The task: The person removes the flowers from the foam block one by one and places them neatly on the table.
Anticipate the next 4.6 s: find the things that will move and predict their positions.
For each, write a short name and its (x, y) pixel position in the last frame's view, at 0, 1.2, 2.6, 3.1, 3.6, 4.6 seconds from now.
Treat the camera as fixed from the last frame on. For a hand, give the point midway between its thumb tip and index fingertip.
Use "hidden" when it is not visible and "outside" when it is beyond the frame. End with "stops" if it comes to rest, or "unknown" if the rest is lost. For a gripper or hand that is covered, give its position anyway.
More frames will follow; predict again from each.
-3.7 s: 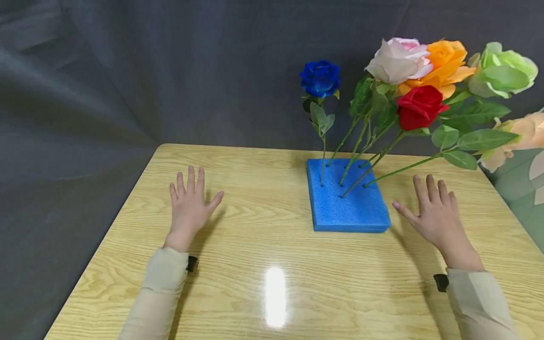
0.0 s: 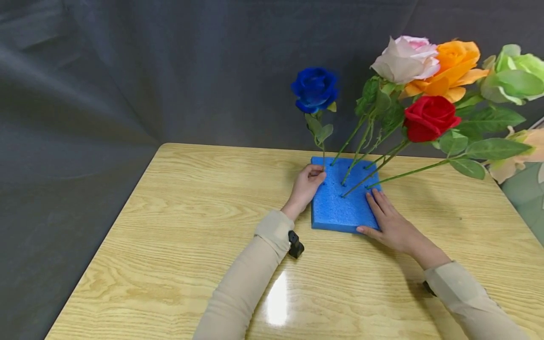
blue rose: (319, 123) (283, 130) (262, 131) (248, 142) (222, 154) (187, 164)
left hand: (332, 171) (321, 168) (283, 171) (262, 182) (233, 190) (190, 195)

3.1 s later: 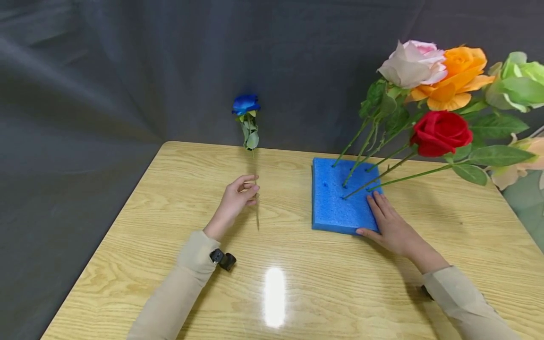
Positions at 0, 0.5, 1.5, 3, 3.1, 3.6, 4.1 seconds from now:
blue rose: (252, 142) (225, 153) (189, 162) (168, 171) stops
left hand: (264, 181) (235, 189) (192, 193) (164, 199) stops

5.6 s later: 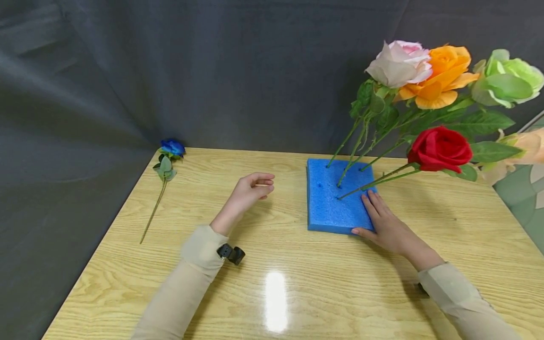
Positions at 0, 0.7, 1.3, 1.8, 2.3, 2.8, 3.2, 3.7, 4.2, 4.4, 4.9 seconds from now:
red rose: (411, 163) (411, 163) (411, 163) (411, 163) (411, 163) (412, 168) (338, 140) (314, 142) (309, 143) (309, 144) (273, 129)
left hand: (279, 181) (326, 188) (347, 188) (355, 191) (359, 190) (362, 191) (346, 182) (339, 180) (338, 181) (337, 180) (320, 168)

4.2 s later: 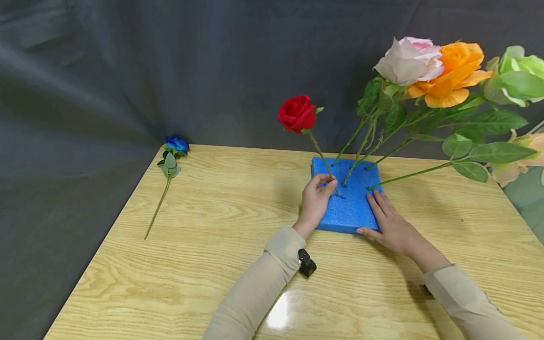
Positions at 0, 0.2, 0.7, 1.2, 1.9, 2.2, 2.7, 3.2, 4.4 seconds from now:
red rose: (314, 142) (314, 142) (278, 126) (273, 131) (265, 141) (263, 145) (256, 150) (243, 153) (210, 166)
left hand: (343, 180) (342, 179) (325, 167) (315, 170) (298, 173) (293, 179) (278, 185) (259, 187) (213, 200)

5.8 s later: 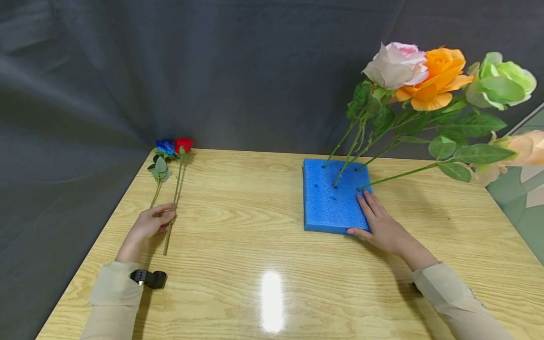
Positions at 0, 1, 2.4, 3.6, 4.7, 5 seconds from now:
left hand: (180, 208) (176, 209) (201, 195) (285, 188) (319, 178) (330, 178)

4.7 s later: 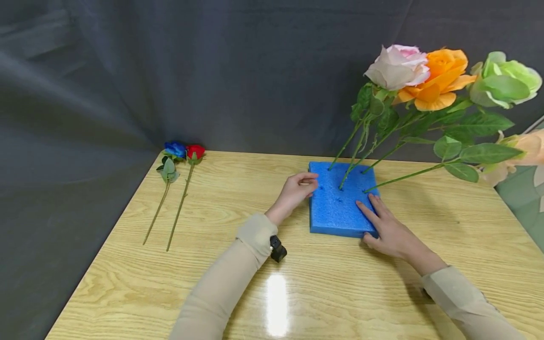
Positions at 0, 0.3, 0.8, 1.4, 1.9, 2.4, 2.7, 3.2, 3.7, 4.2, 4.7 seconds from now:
pale pink rose: (377, 107) (377, 107) (377, 107) (377, 107) (382, 135) (339, 128) (330, 132) (305, 138) (291, 141) (262, 139) (277, 108)
left hand: (324, 180) (335, 180) (348, 177) (351, 177) (353, 179) (349, 178) (347, 178) (343, 176) (339, 177) (328, 173) (324, 174)

